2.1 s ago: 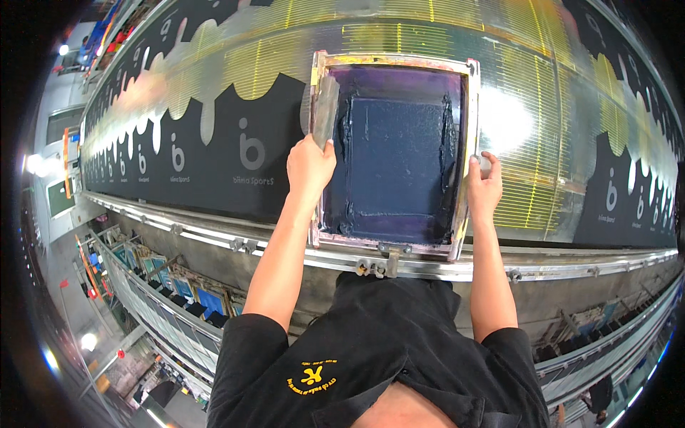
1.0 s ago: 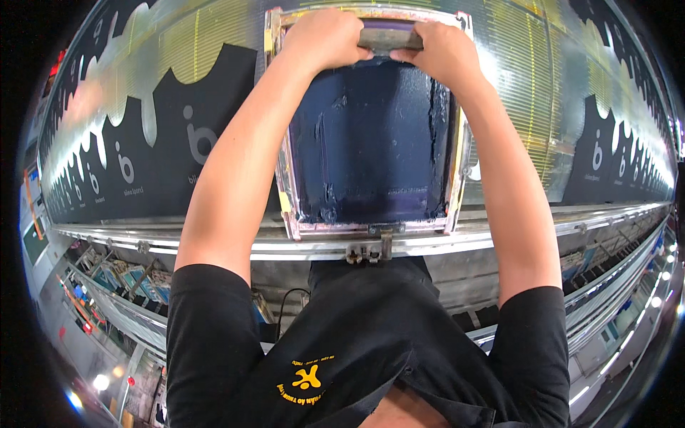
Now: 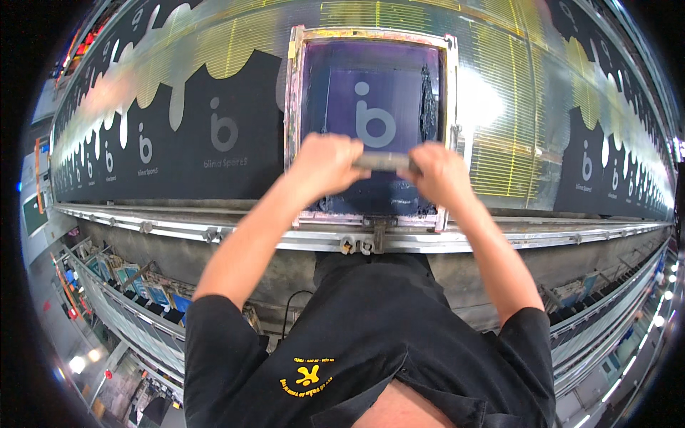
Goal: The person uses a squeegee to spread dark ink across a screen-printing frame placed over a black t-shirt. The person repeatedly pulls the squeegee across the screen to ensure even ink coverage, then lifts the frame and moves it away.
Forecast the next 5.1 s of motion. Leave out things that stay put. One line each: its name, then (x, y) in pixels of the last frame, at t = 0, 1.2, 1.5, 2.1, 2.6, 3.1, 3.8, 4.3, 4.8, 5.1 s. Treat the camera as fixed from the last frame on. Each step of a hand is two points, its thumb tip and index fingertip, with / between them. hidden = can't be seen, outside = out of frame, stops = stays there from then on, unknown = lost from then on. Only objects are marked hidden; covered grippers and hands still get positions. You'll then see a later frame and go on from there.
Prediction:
ink-stained squeegee: (381, 162) (380, 68) (370, 176) (379, 119) (378, 92) (348, 202) (215, 163) (219, 79) (228, 175) (228, 215)
screen-printing frame with purple mesh: (374, 126) (374, 126) (374, 126) (374, 126) (376, 127) (349, 127) (252, 128) (225, 135) stops
left hand: (364, 175)/(349, 161) (366, 79)/(349, 68) (358, 182)/(341, 172) (363, 135)/(353, 118) (360, 101)/(357, 90) (317, 210)/(331, 191) (199, 174)/(207, 155) (217, 89)/(213, 82) (214, 182)/(213, 174) (212, 225)/(212, 207)
right hand: (404, 174)/(417, 166) (388, 77)/(413, 69) (382, 184)/(402, 174) (475, 124)/(475, 129) (468, 118)/(469, 119) (467, 100)/(466, 101) (306, 116)/(321, 113) (218, 80)/(243, 56) (239, 182)/(245, 173) (248, 229)/(241, 214)

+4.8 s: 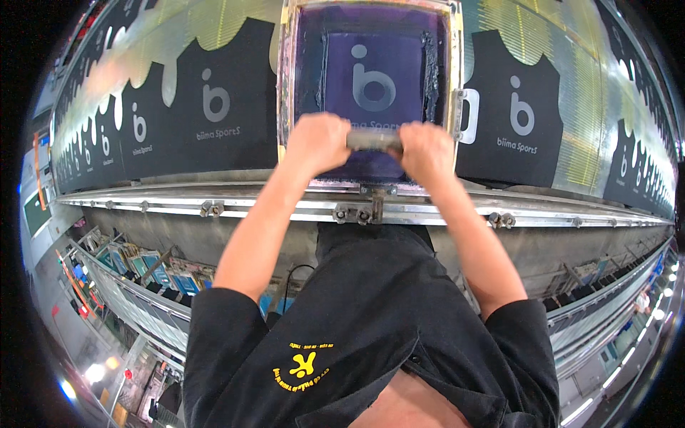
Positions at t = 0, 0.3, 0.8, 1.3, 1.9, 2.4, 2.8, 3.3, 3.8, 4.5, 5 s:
ink-stained squeegee: (372, 140) (367, 189) (379, 22) (371, 150) (377, 121) (380, 143) (382, 55) (369, 62) (340, 170) (201, 94) (207, 45)
screen-printing frame with purple mesh: (371, 91) (371, 91) (371, 91) (371, 91) (371, 91) (371, 91) (371, 91) (372, 91) (338, 84) (243, 100) (211, 106)
left hand: (345, 147)/(342, 137) (336, 202)/(341, 179) (358, 35)/(341, 26) (341, 162)/(340, 145) (356, 130)/(342, 124) (375, 165)/(347, 145) (378, 68)/(344, 51) (357, 75)/(357, 58) (318, 187)/(321, 162) (191, 104)/(192, 92) (205, 58)/(198, 51)
right hand: (389, 149)/(405, 140) (394, 205)/(393, 188) (400, 30)/(418, 24) (395, 161)/(404, 146) (388, 129)/(410, 120) (393, 156)/(417, 145) (508, 88)/(491, 99) (478, 76)/(475, 82) (459, 56)/(459, 58) (295, 84)/(313, 77) (210, 42)/(231, 20)

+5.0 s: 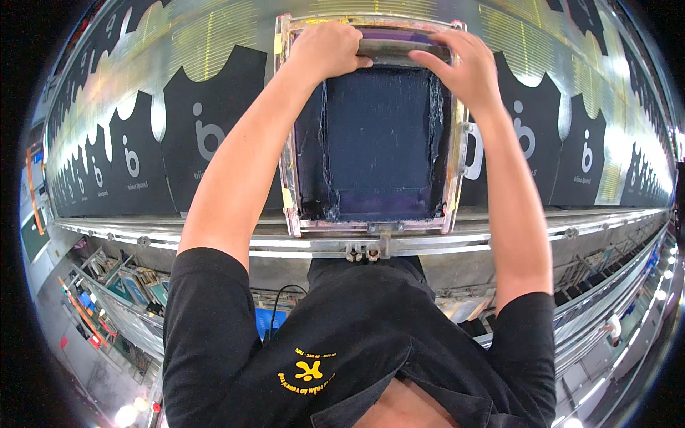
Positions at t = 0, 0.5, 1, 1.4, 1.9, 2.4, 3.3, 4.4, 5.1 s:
ink-stained squeegee: (383, 49) (382, 177) (383, 220) (384, 54) (380, 152) (381, 145) (391, 60) (256, 204) (207, 87)
screen-printing frame with purple mesh: (374, 127) (374, 127) (374, 127) (374, 127) (374, 127) (374, 127) (374, 127) (252, 128) (242, 134)
left hand: (367, 62)/(348, 49) (359, 182)/(352, 174) (356, 232)/(350, 215) (368, 68)/(347, 53) (366, 167)/(340, 156) (366, 154)/(348, 142) (371, 73)/(362, 52) (246, 219)/(242, 194) (195, 101)/(196, 88)
right hand: (415, 54)/(437, 36) (400, 179)/(414, 177) (412, 230)/(418, 219) (400, 63)/(418, 53) (395, 166)/(417, 150) (393, 151)/(416, 142) (493, 127)/(492, 128) (344, 104)/(350, 100) (300, 119)/(321, 113)

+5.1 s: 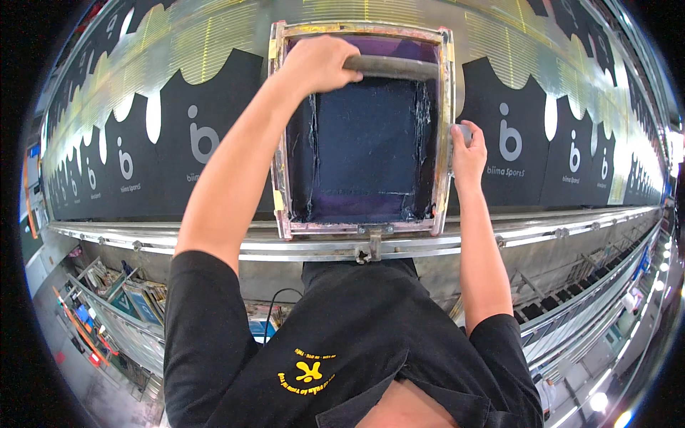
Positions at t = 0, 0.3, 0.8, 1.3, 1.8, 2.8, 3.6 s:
ink-stained squeegee: (375, 67) (383, 60) (369, 184) (368, 208) (375, 86) (372, 188) (383, 133)
left hand: (357, 78)/(351, 64) (361, 72)/(344, 59) (341, 188)/(342, 180) (355, 218)/(332, 206) (359, 97)/(341, 86) (356, 197)/(339, 186) (368, 154)/(352, 129)
right hand: (453, 127)/(461, 125) (398, 68)/(417, 51) (390, 191)/(398, 183) (394, 217)/(401, 201) (399, 94)/(412, 86) (393, 194)/(405, 185) (472, 125)/(469, 128)

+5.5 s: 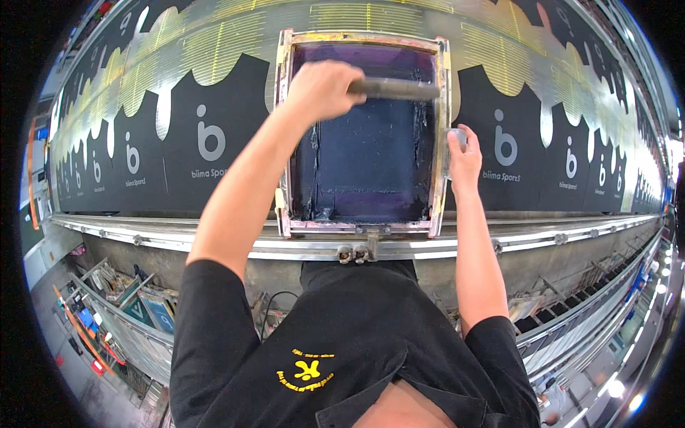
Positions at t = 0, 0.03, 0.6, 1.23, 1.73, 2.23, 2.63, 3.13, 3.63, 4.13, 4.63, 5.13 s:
ink-stained squeegee: (377, 89) (377, 80) (374, 80) (373, 233) (379, 66) (372, 156) (377, 98) (361, 179) (382, 71) (368, 178) (303, 201) (217, 202)
screen-printing frame with purple mesh: (366, 135) (366, 135) (365, 133) (365, 133) (365, 133) (365, 133) (365, 133) (365, 133) (365, 133) (370, 133) (298, 128) (236, 134)
left hand: (362, 106)/(357, 95) (361, 95)/(354, 84) (360, 91)/(341, 81) (339, 240)/(349, 222) (365, 82)/(347, 69) (356, 168)/(336, 154) (361, 112)/(340, 100) (346, 201)/(330, 184) (362, 86)/(357, 69) (344, 190)/(351, 169) (282, 213)/(288, 192) (197, 206)/(204, 193)
right hand: (451, 133)/(459, 128) (452, 133)/(458, 129) (384, 92)/(405, 82) (400, 243)/(402, 227) (395, 79)/(411, 71) (388, 165)/(405, 149) (387, 110)/(406, 98) (372, 193)/(394, 177) (467, 127)/(467, 131) (467, 110)/(465, 114) (407, 98)/(407, 97) (299, 118)/(309, 115)

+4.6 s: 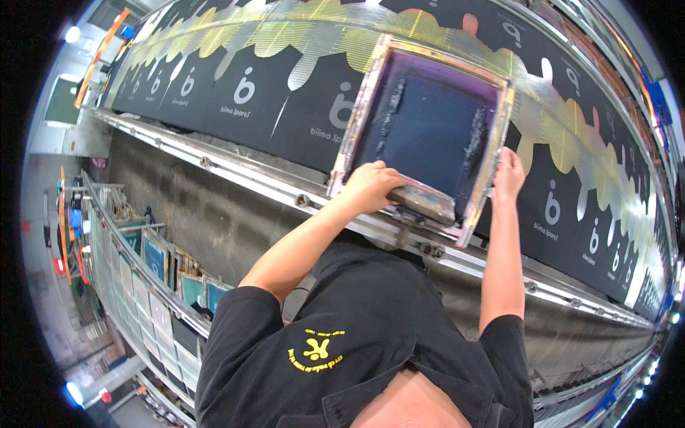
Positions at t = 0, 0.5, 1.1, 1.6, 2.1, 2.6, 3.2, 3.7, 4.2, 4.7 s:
ink-stained squeegee: (412, 197) (326, 167) (370, 71) (343, 132) (316, 183) (366, 82) (362, 74) (331, 157) (338, 144) (364, 76)
screen-printing frame with purple mesh: (426, 139) (352, 126) (344, 118) (344, 118) (344, 118) (344, 118) (344, 118) (344, 118) (344, 118) (354, 125)
left hand: (388, 201)/(402, 185) (300, 162)/(313, 154) (353, 75)/(347, 65) (323, 133)/(319, 126) (296, 182)/(296, 170) (353, 89)/(343, 78) (346, 85)/(339, 73) (321, 158)/(309, 148) (322, 146)/(322, 133) (352, 83)/(346, 75)
right hand: (504, 150)/(501, 150) (421, 135)/(427, 136) (401, 83)/(423, 81) (355, 144)/(366, 135) (336, 199)/(343, 181) (373, 92)/(388, 88) (369, 87)/(387, 83) (344, 166)/(358, 157) (390, 134)/(398, 139) (424, 127)/(426, 134)

